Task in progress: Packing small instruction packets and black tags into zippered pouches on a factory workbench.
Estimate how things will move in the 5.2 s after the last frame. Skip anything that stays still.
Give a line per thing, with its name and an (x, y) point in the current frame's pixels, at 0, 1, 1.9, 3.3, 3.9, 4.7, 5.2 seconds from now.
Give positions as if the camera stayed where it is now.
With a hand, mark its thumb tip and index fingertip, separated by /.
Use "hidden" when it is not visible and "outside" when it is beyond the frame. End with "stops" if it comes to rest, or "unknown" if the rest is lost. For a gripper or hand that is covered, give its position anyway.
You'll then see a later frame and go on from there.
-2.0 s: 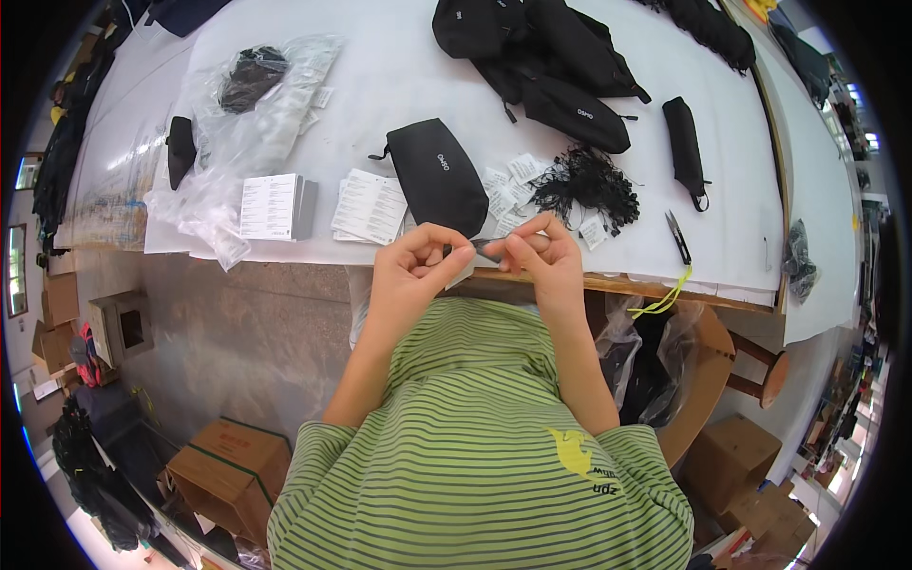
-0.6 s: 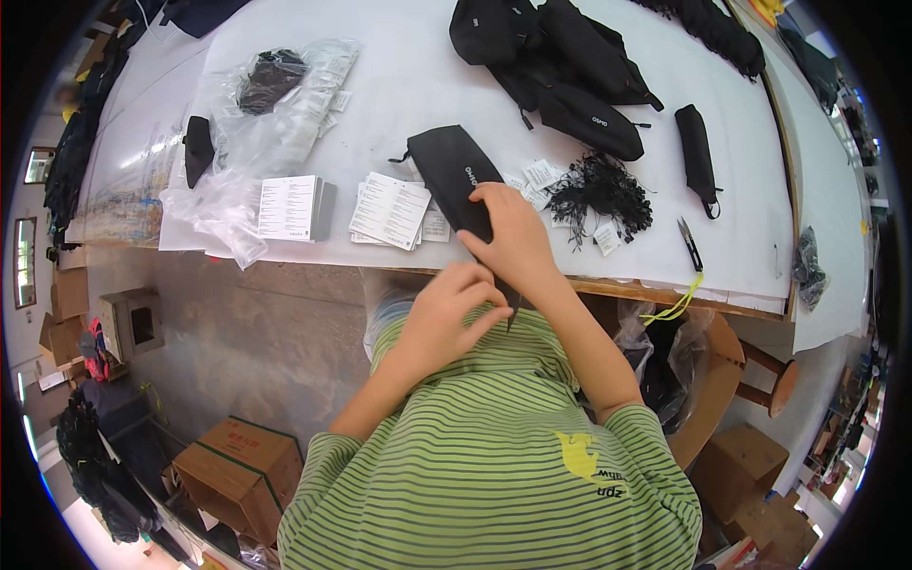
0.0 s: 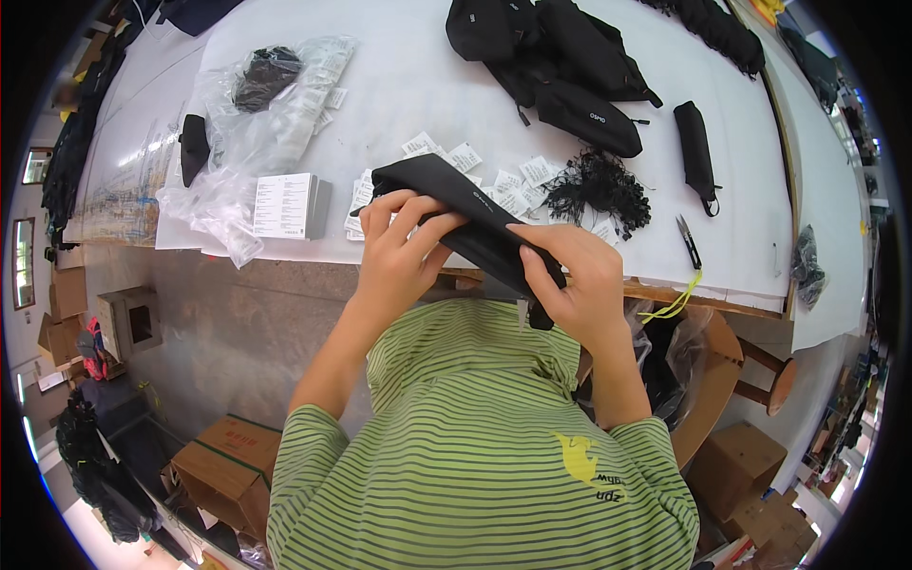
black zippered pouch: (467, 221) (486, 257) (491, 239) (533, 256) (527, 229) (543, 234) (523, 229)
black and white hang tag: (536, 313) (536, 322) (592, 332) (690, 229) (532, 234) hidden hidden
left hand: (440, 241)/(457, 213) (487, 289)/(495, 243) (490, 270)/(498, 251) (514, 285)/(514, 269) (536, 262)/(540, 211) (541, 228)/(537, 215) (532, 178)/(524, 160)
right hand: (529, 250)/(523, 231) (579, 262)/(576, 250) (631, 314)/(602, 306) (701, 220)/(689, 229) (539, 248)/(547, 231) (568, 257)/(568, 240) (561, 249)/(561, 238)

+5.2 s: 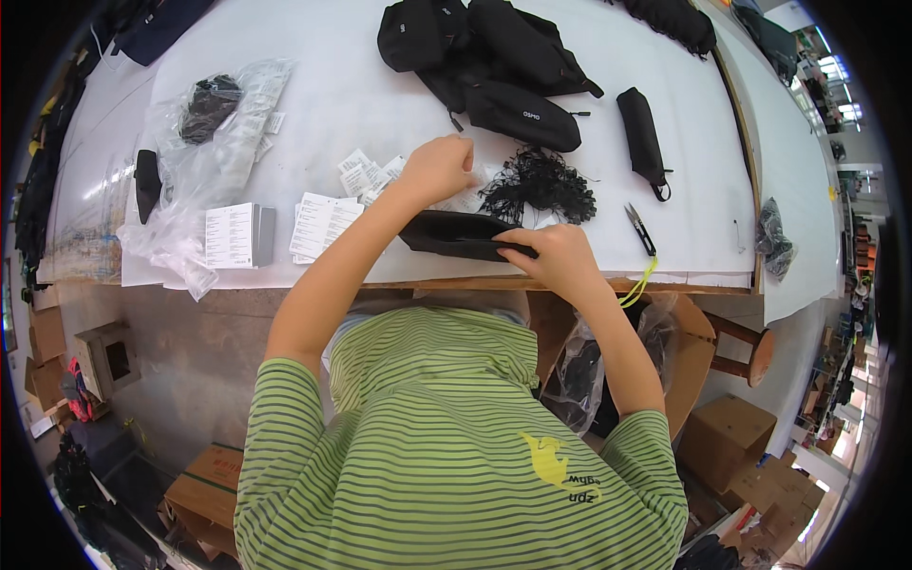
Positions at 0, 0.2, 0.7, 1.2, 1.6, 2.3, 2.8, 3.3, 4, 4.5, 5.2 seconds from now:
black zippered pouch: (463, 235) (468, 234) (474, 236) (473, 228) (414, 221) (447, 258) (390, 230) (423, 214) (473, 236) (663, 139) (663, 136)
left hand: (472, 182)/(463, 165) (491, 172)/(484, 160) (467, 243)/(465, 220) (456, 228)/(449, 196) (425, 217)/(416, 200) (456, 242)/(460, 232) (383, 202)/(401, 206) (387, 213)/(403, 198) (419, 231)/(407, 209) outside (431, 483)/(438, 468)
right hand: (504, 252)/(503, 240) (507, 247)/(506, 235) (507, 251)/(502, 229) (528, 245)/(530, 232) (487, 260)/(480, 252) (493, 212)/(505, 208) (442, 302)/(447, 291) (457, 295)/(457, 255) (528, 255)/(530, 227) (675, 158)/(680, 162) (512, 188)/(514, 181)

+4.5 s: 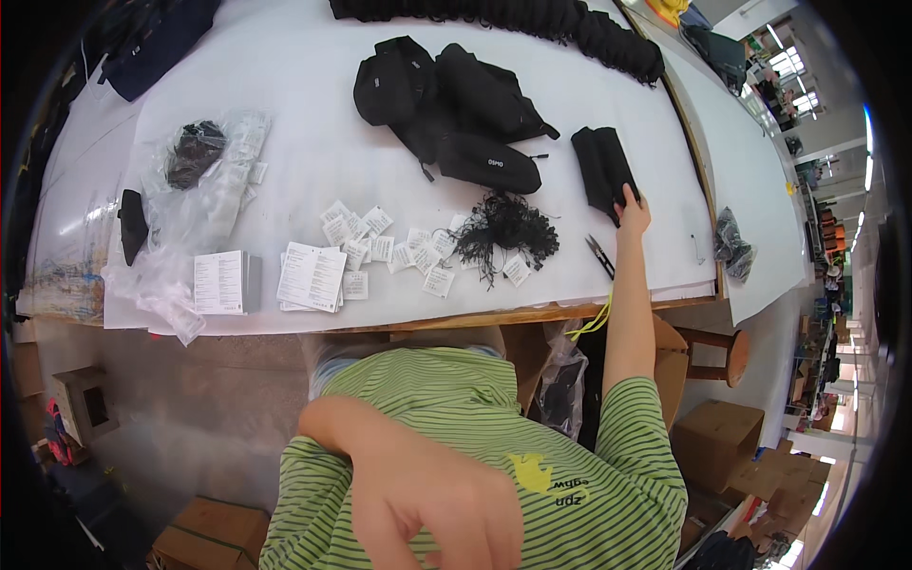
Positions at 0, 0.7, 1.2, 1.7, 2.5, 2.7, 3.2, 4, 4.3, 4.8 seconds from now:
black zippered pouch: (487, 162) (487, 162) (487, 162) (487, 162) (487, 162) (487, 162) (487, 162) (487, 162) (487, 162) (450, 160)
black and white hang tag: hidden hidden hidden (288, 263) (388, 303) (386, 301) (405, 297) (424, 325) (426, 298) (438, 342)
black tag string: hidden hidden hidden (516, 176) (413, 293) (412, 291) (426, 272) (424, 299) (450, 316) (457, 350)
left hand: outside (440, 493)/(444, 480) (311, 288)/(277, 269) (301, 283)/(288, 275) (402, 298)/(394, 285) (400, 298)/(393, 285) (411, 300)/(412, 280) (415, 292)/(416, 296) (420, 181)/(419, 174) (384, 127)/(391, 128)
right hand: (625, 183)/(631, 185) (476, 231)/(477, 224) (452, 234)/(458, 228) (517, 168)/(518, 164) (429, 282)/(426, 240) (425, 287)/(421, 246) (432, 277)/(432, 253) (428, 307)/(429, 302) (443, 309)/(450, 310) (456, 347)/(461, 346)

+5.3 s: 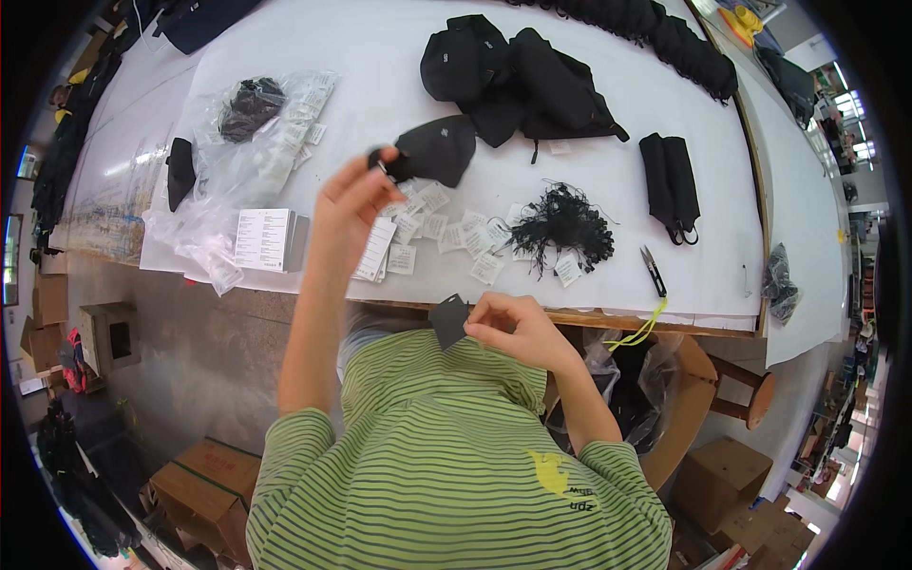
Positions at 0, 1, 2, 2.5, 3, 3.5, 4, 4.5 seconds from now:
black zippered pouch: (432, 151) (467, 229) (467, 229) (467, 229) (471, 223) (472, 262) (461, 272) (472, 270)
black and white hang tag: (449, 321) (501, 303) (494, 304) (487, 308) (517, 357) (503, 331) (507, 341) (506, 333)
black tag string: (467, 328) (494, 299) (495, 318) (489, 326) hidden hidden hidden hidden
left hand: (371, 177)/(387, 158) (455, 304)/(455, 299) (486, 323)/(481, 321) (482, 336)/(478, 332) (501, 375)/(498, 366) (454, 284)/(471, 263) (446, 293)/(463, 274) (451, 301)/(457, 283)
right hand: (471, 329)/(477, 329) (536, 298)/(544, 292) (509, 308)/(503, 300) (494, 322)/(497, 314) (472, 269)/(480, 252) (513, 279)/(515, 271) (496, 275)/(498, 270) (514, 336)/(543, 299)

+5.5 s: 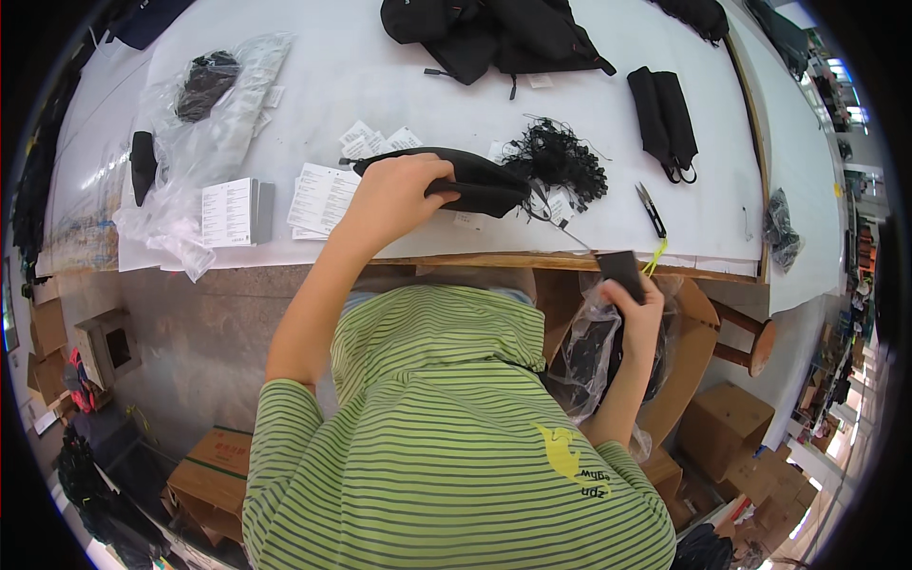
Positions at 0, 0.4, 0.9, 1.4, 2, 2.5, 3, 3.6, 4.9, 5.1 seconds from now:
black zippered pouch: (453, 181) (473, 259) (455, 286) (451, 288) (466, 265) (456, 213) (464, 203) (470, 207) (466, 209) (480, 208)
black and white hang tag: (621, 276) (590, 192) (495, 234) (490, 242) (610, 193) (467, 196) hidden hidden hidden hidden
left hand: (452, 195)/(443, 183) (461, 271)/(453, 256) (443, 294)/(436, 281) (443, 298)/(438, 284) (438, 282)/(427, 269) (457, 243)/(453, 203) (461, 227)/(452, 208) (467, 229)/(472, 212) (439, 179)/(427, 164) (468, 217)/(465, 194)
right hand: (606, 283)/(611, 271) (602, 201)/(581, 208) (510, 211)/(486, 222) (505, 225)/(478, 233) (619, 189)/(606, 206) (481, 214)/(493, 206) (488, 214)/(498, 198) (502, 231)/(507, 210) (504, 216)/(512, 207) (502, 224)/(508, 210)

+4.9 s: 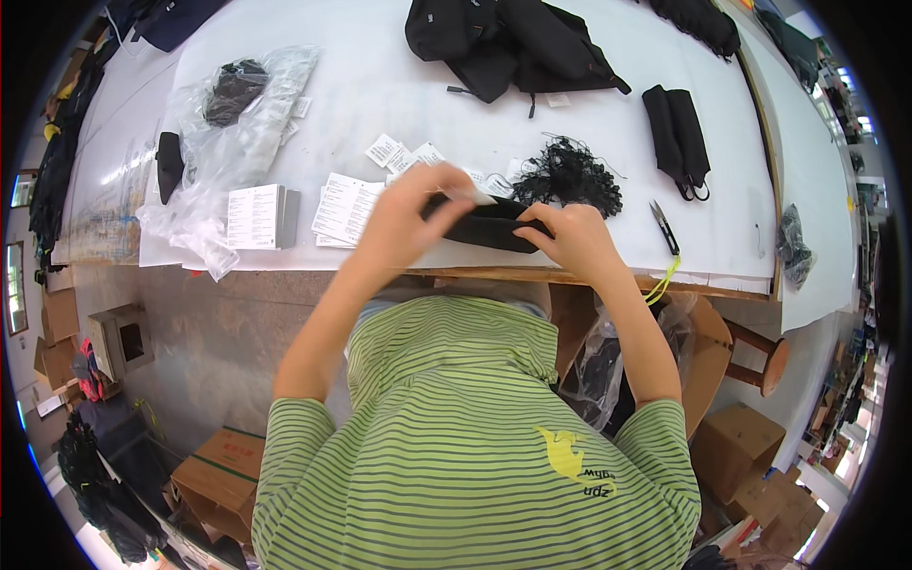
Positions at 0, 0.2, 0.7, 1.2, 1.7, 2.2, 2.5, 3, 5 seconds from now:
black zippered pouch: (484, 224) (498, 222) (502, 225) (446, 186) (502, 253) (453, 214) (425, 205) (434, 209) (490, 231)
left hand: (459, 193)/(448, 179) (486, 231)/(484, 209) (486, 221)/(485, 200) (461, 205)/(457, 185) (510, 269)/(511, 247) (453, 211)/(471, 214) (415, 195)/(438, 205) (425, 201)/(445, 209) (440, 228)/(425, 205)
right hand: (521, 232)/(529, 223) (519, 239)/(526, 226) (538, 241)/(550, 223) (509, 254)/(514, 250) (550, 191)/(563, 180) (488, 258)/(500, 251) (465, 296)/(475, 286) (464, 296)/(474, 284) (553, 241)/(560, 222)

